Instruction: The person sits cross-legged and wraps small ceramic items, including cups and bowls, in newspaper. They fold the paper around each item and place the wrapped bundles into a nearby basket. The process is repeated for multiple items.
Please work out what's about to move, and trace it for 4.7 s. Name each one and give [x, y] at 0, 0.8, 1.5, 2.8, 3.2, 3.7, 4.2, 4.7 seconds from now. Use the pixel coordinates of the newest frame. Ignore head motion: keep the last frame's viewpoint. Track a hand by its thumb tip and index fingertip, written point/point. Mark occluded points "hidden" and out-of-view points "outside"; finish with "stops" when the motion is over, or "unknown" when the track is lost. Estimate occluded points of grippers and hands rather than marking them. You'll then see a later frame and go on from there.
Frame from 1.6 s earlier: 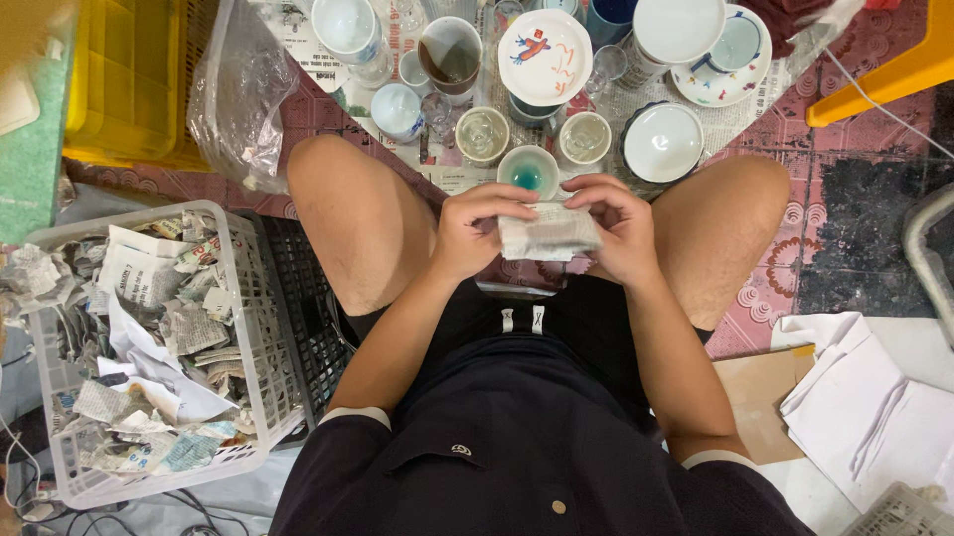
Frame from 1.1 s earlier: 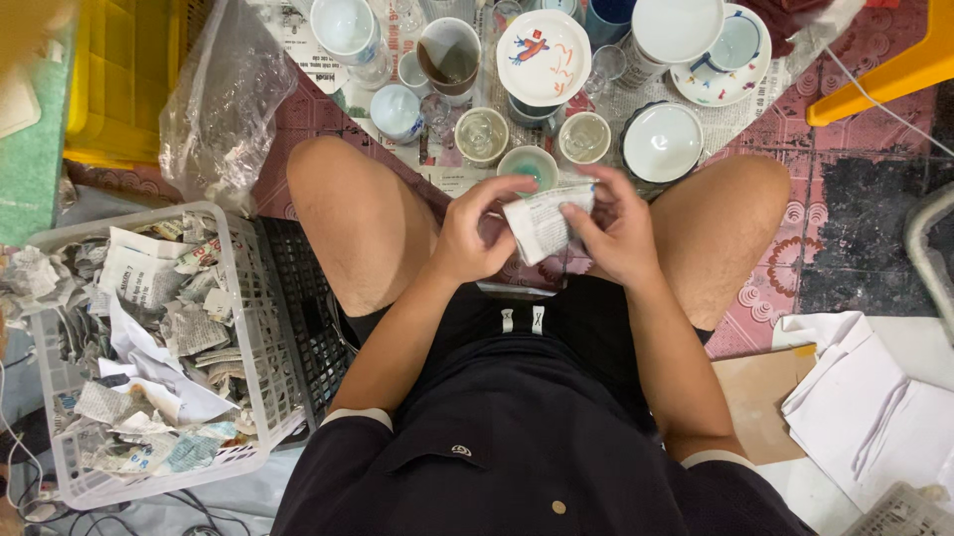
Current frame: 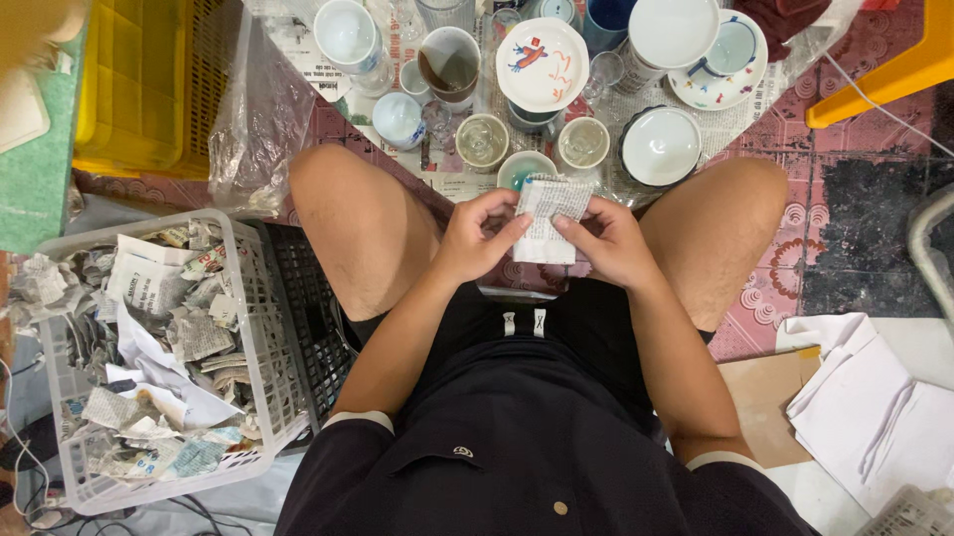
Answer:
small folded newspaper piece: [549, 219] [551, 222] [533, 234] [544, 218] [534, 216] [532, 225] [532, 220] [504, 247]
left hand: [529, 221]/[526, 210] [510, 213]/[525, 194] [525, 216]/[528, 201] [522, 236]/[540, 205] [531, 220]/[530, 200] [531, 228]/[533, 211] [521, 229]/[528, 208] [491, 253]/[492, 237]
right hand: [558, 226]/[552, 214] [593, 224]/[565, 227] [540, 233]/[544, 219] [550, 232]/[549, 194] [542, 231]/[544, 192] [549, 231]/[546, 211] [545, 228]/[541, 204] [517, 242]/[526, 239]

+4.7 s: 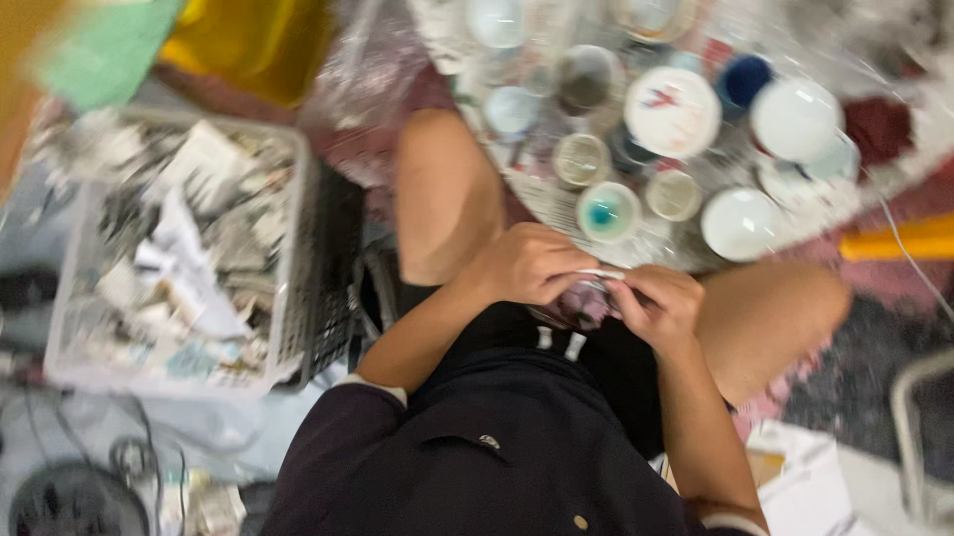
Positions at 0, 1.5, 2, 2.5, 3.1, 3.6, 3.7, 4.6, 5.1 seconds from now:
newspaper sheet with blue headline: hidden hidden [922, 16] [922, 16] [922, 16] [932, 4] outside [707, 93] [725, 133]
left hand: [587, 277]/[598, 263] [316, 130]/[299, 110] [787, 202]/[852, 199] [732, 200]/[795, 177] [720, 193]/[775, 163] [717, 187]/[768, 153] [722, 180]/[773, 146] [629, 59]/[696, 65] [678, 101]/[692, 75]
right hand: [610, 275]/[620, 276] [473, 310]/[459, 285] [766, 228]/[763, 193] [899, 57]/[951, 17] [804, 67]/[892, 27] [852, 45]/outside [864, 35]/outside [764, 118]/[805, 75] [689, 187]/[783, 86]

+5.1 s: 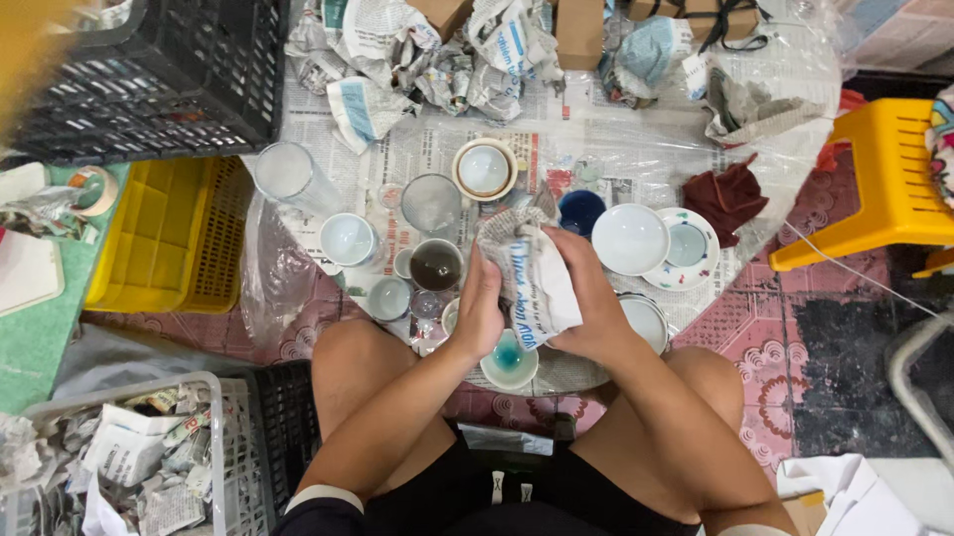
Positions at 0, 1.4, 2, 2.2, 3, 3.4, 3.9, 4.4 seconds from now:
newspaper sheet with blue headline: [529, 275] [583, 337] [584, 337] [585, 335] [577, 335] [553, 341] [558, 284] [546, 245]
mauve ceramic cup: hidden [704, 233] [681, 234] [681, 234] [698, 238] stops
left hand: [484, 260]/[497, 223] [543, 307]/[544, 310] [545, 309]/[546, 312] [544, 310]/[547, 311] [542, 298]/[546, 295] [532, 270]/[558, 273] [520, 287]/[515, 249] [500, 261]/[501, 247]
right hand: [525, 322]/[550, 232] [680, 244]/[723, 214] [662, 251]/[699, 206] [654, 252]/[702, 201] [673, 272]/[713, 217] [575, 322]/[577, 274] [594, 262]/[593, 253] [595, 262]/[592, 253]

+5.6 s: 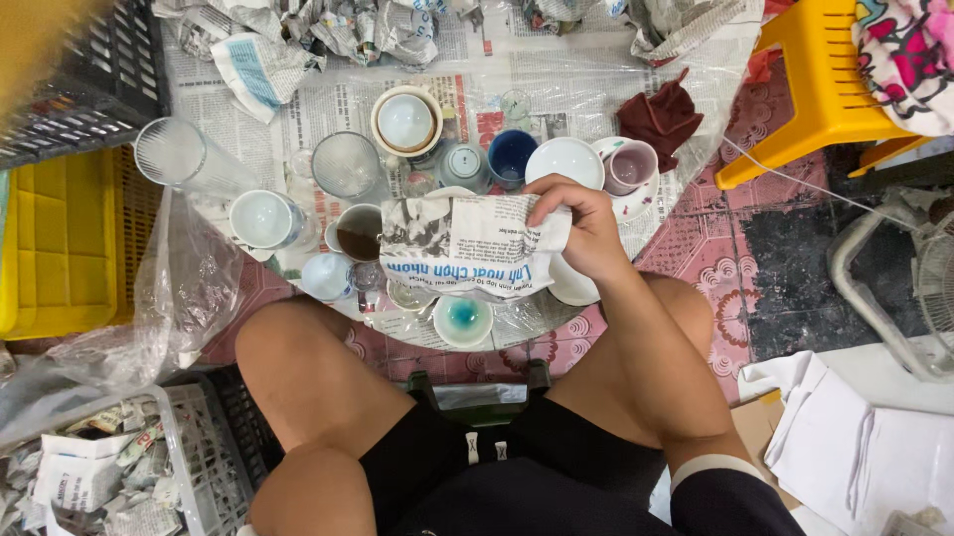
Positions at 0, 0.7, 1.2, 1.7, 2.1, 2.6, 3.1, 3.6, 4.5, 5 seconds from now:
newspaper sheet with blue headline: [470, 243] [469, 248] [472, 263] [470, 255] [458, 291] [450, 220] [456, 219] [463, 235] [473, 264] [459, 259]
left hand: [378, 276]/[372, 245] [355, 299]/[322, 227] [388, 270]/[339, 184] [404, 256]/[409, 238] [431, 272]/[439, 257] [436, 248]/[439, 231] [443, 250]/[440, 231] [435, 256]/[437, 238] [437, 265]/[435, 244] [435, 266]/[430, 262]
right hand: [526, 225]/[533, 223] [524, 232]/[530, 228] [524, 243]/[537, 243] [562, 244]/[525, 225] [489, 276]/[484, 252] [492, 243]/[496, 227] [491, 238]/[498, 196] [513, 221]/[518, 220] [507, 252]/[502, 221] [520, 238]/[500, 227]

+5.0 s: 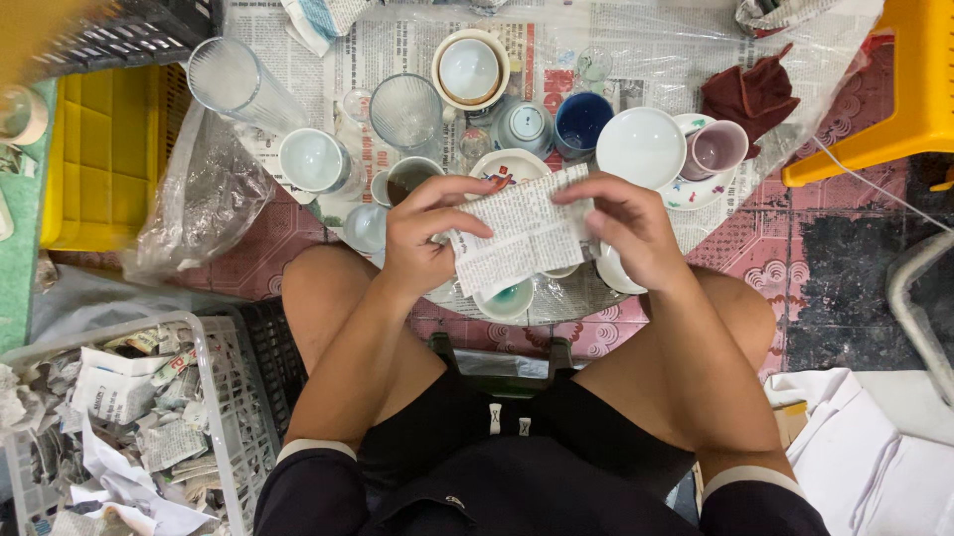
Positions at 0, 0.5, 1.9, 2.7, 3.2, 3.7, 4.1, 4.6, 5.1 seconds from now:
newspaper sheet with blue headline: [519, 231] [523, 257] [522, 209] [522, 229] [522, 228] [522, 224] [507, 235] [515, 217] [521, 224]
left hand: [494, 234]/[490, 229] [514, 236]/[506, 225] [492, 213]/[494, 204] [469, 235]/[500, 222] [501, 216]/[507, 199] [502, 216]/[501, 199] [504, 224]/[503, 202] [503, 221]/[503, 216] [492, 230]/[508, 207]
right hand: [588, 217]/[568, 202] [544, 238]/[545, 200] [549, 208]/[554, 201] [565, 205]/[559, 221] [564, 203]/[552, 179] [538, 221]/[532, 206] [528, 250]/[527, 231] [541, 220]/[540, 213] [549, 220]/[543, 205]

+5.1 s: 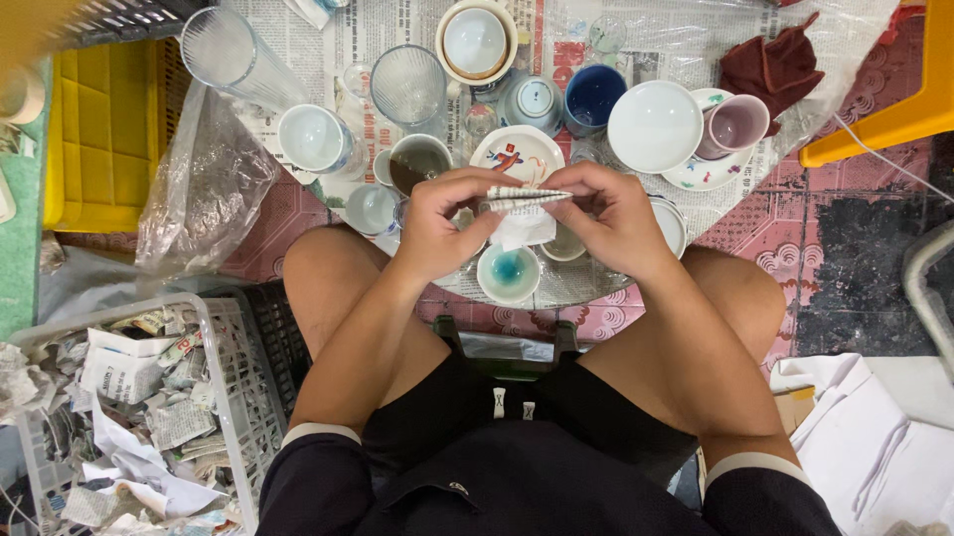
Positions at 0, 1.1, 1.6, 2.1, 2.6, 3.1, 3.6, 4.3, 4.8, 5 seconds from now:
newspaper sheet with blue headline: [525, 210] [522, 207] [528, 199] [530, 204] [527, 209] [529, 206] [531, 205] [526, 222] [481, 213] [399, 310]
left hand: [495, 216]/[512, 192] [508, 204]/[509, 190] [517, 212]/[502, 205] [512, 215]/[512, 183] [491, 216]/[508, 216] [516, 205]/[520, 191] [515, 208]/[518, 193] [515, 212]/[512, 212] [470, 220]/[466, 203] [396, 313]/[386, 301]
right hand: [554, 206]/[548, 190] [541, 200]/[539, 184] [551, 200]/[556, 187] [545, 203]/[546, 191] [562, 211]/[538, 213] [570, 212]/[540, 214] [537, 213]/[540, 197] [541, 214]/[539, 207] [502, 202]/[503, 193] [454, 293]/[439, 262]

